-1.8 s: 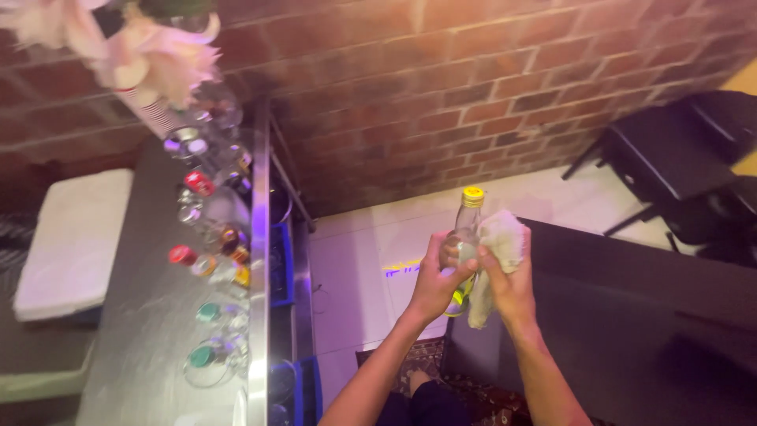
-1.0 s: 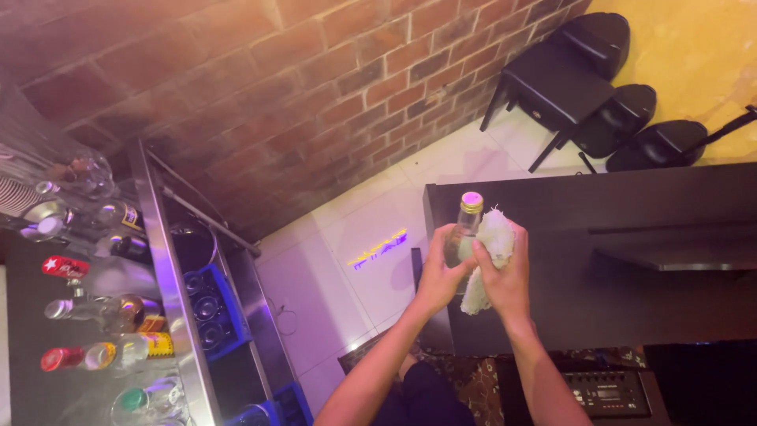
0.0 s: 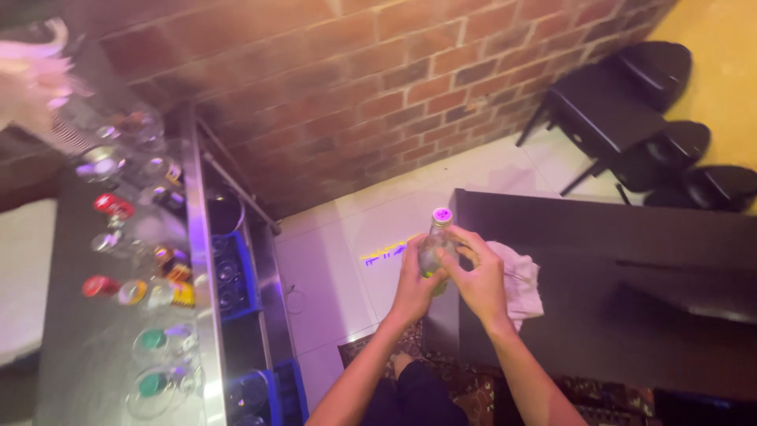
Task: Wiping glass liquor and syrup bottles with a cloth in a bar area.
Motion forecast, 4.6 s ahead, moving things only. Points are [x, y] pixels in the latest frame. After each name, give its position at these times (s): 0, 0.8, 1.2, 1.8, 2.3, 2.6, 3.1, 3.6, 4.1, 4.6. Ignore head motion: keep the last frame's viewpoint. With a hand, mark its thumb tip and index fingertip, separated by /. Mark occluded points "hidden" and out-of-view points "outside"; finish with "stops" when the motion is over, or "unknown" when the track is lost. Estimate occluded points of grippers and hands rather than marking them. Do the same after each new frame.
glass bottle with gold cap and green label: [436, 251] [226, 322] [87, 384] outside outside outside [44, 272] [68, 268] [78, 267] [82, 264]
left hand: [448, 272]/[429, 237] [252, 323]/[210, 309] [131, 386]/[60, 388] outside outside [7, 287]/outside [73, 271]/[40, 260] [97, 273]/[65, 256] [107, 277]/[77, 257] [115, 274]/[81, 249]
right hand: [440, 252]/[449, 226] [217, 330]/[208, 294] [67, 408]/[48, 369] outside outside outside outside [36, 269]/[23, 256] [45, 266]/[34, 257] [32, 262]/[28, 257]

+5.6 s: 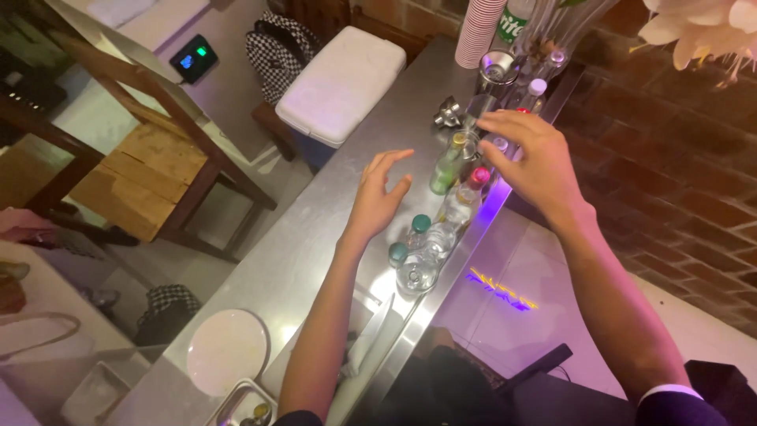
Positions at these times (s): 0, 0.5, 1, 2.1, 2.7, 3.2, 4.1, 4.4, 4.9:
small spice jar with green lid: [397, 258] [397, 258] [397, 258] [397, 258] [403, 258] [408, 255] [377, 249] [414, 251] [549, 317]
left hand: [410, 179]/[412, 152] [400, 242]/[402, 215] [389, 302]/[384, 276] [387, 291]/[386, 267] [398, 261]/[400, 236] [399, 259]/[405, 241] [385, 250]/[373, 227] [421, 259]/[410, 219] [568, 332]/[568, 306]
right hand: [482, 149]/[480, 124] [492, 222]/[490, 201] [436, 300]/[427, 282] [416, 300]/[414, 273] [388, 265]/[397, 237] [391, 259]/[399, 234] [388, 263]/[393, 238] [416, 284]/[431, 250] [577, 363]/[602, 344]

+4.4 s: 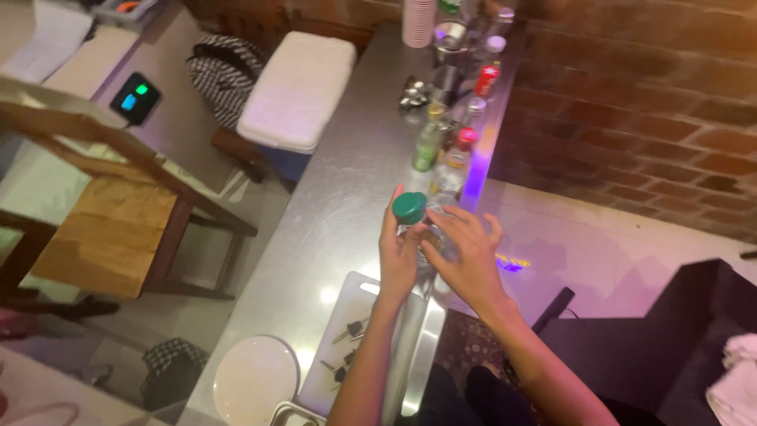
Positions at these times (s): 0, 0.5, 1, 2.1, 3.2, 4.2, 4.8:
white wiping cloth: [737, 381] [737, 381] [737, 381] outside [676, 351] [625, 299] [599, 276]
small spice jar with green lid: [410, 224] [570, 258] [621, 291] outside [667, 320] [668, 300] [637, 267]
left hand: [422, 222]/[402, 188] [574, 257]/[568, 236] [619, 278]/[624, 266] outside [673, 313]/[674, 315] [657, 289]/[649, 301] [638, 261]/[606, 223]
right hand: [422, 249]/[429, 213] [588, 284]/[608, 260] [732, 344]/[743, 327] outside outside [685, 309]/[698, 277] [638, 289]/[632, 267]

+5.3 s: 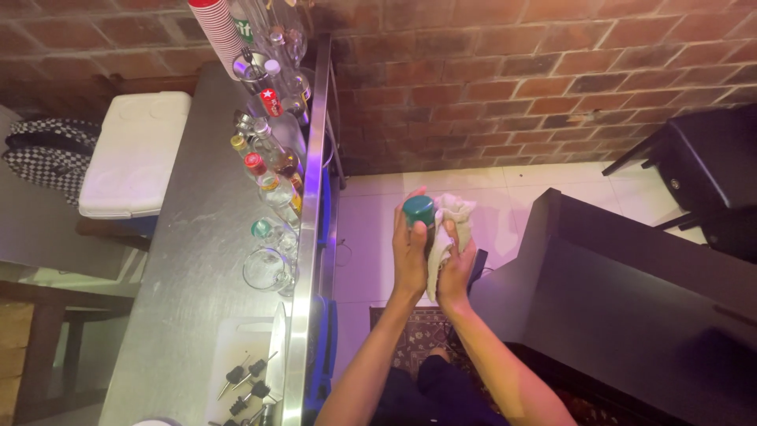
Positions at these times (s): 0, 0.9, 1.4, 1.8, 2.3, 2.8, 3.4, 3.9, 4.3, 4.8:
white wiping cloth: [451, 234] [449, 237] [404, 259] [359, 247] [291, 261] [226, 210] [215, 201] [212, 200] [207, 196] [213, 182]
small spice jar with green lid: [420, 221] [426, 234] [374, 220] [317, 234] [243, 256] [192, 242] [238, 252] [254, 260] [258, 254] [258, 254]
left hand: [417, 223]/[424, 193] [429, 242]/[427, 232] [370, 226]/[373, 208] [314, 246]/[314, 223] [237, 269]/[228, 243] [196, 246]/[166, 229] [242, 252]/[221, 242] [260, 263]/[242, 252] [239, 265]/[237, 236] [252, 213]/[241, 197]
right hand: [453, 225]/[442, 214] [453, 223]/[445, 217] [400, 245]/[397, 232] [361, 235]/[362, 220] [290, 246]/[289, 224] [214, 196]/[217, 170] [197, 194]/[201, 170] [197, 192]/[202, 167] [191, 186]/[195, 161] [195, 171]/[199, 151]

